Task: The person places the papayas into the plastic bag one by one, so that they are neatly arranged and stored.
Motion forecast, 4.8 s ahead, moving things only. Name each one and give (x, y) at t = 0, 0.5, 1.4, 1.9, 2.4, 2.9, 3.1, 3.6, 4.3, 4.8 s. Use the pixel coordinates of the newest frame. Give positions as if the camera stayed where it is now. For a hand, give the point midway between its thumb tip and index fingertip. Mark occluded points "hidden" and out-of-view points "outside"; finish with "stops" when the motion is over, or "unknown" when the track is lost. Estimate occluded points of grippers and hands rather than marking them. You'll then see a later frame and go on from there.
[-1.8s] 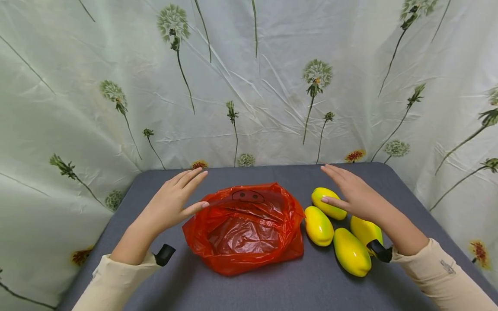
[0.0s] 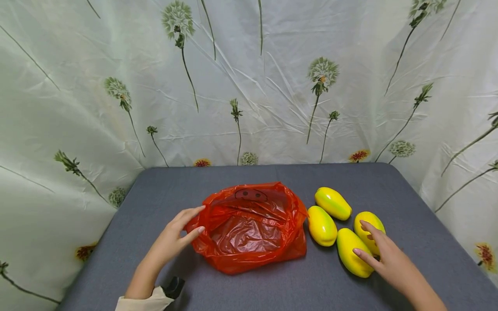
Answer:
yellow papaya: (355, 252) (356, 252) (357, 247) (346, 230) (315, 214) (272, 212) (257, 216) (236, 219) (236, 223) (235, 227)
right hand: (355, 237) (353, 249) (355, 249) (346, 236) (315, 220) (270, 218) (255, 221) (233, 222) stops

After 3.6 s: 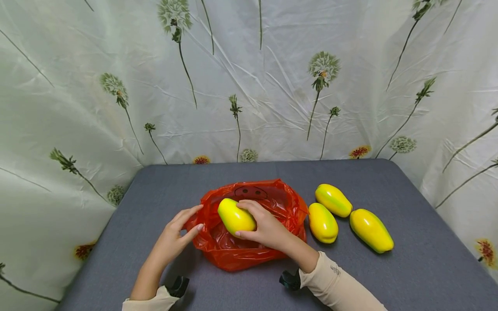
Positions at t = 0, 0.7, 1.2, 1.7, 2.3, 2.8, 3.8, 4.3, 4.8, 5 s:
yellow papaya: (237, 218) (236, 221) (236, 225) (233, 228) stops
right hand: (233, 220) (231, 217) (232, 219) (234, 213) (253, 207) (285, 206) (323, 215) (322, 220) stops

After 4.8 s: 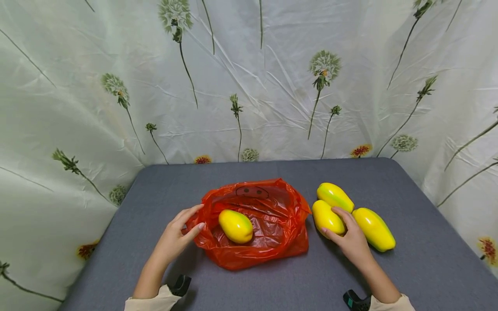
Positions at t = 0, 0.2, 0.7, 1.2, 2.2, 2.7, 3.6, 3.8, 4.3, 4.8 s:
yellow papaya: (328, 219) (328, 218) (327, 214) (323, 207) (278, 198) (255, 201) (243, 214) stops
right hand: (326, 221) (326, 220) (327, 219) (324, 212) (278, 201) (253, 200) (240, 210) stops

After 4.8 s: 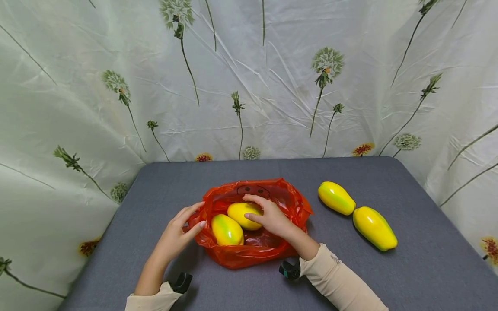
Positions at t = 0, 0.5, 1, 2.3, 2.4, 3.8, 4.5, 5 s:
right hand: (241, 207) (249, 200) (274, 196) (344, 206) (347, 206) (377, 220) stops

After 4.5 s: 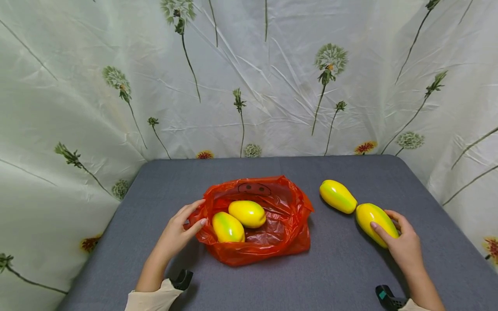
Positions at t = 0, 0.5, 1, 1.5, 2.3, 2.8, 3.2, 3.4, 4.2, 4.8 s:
yellow papaya: (377, 225) (375, 220) (360, 216) (336, 207) (281, 205) (274, 215) (271, 218) (266, 217) (257, 218) (260, 221)
right hand: (380, 218) (378, 216) (362, 212) (338, 204) (279, 204) (267, 213) (264, 217) (259, 216) (251, 217) (251, 215)

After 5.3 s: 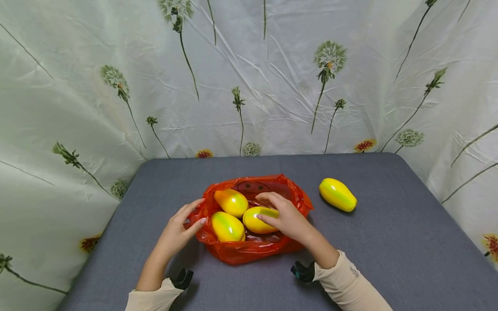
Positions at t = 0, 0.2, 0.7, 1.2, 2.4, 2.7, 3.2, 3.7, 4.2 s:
yellow papaya: (338, 194) (338, 194) (338, 194) (338, 194) (338, 194) (339, 189) (334, 177) (305, 178) (272, 187)
right hand: (254, 208) (262, 202) (295, 187) (328, 183) (344, 191) (345, 187) (341, 178) (309, 181) (274, 190)

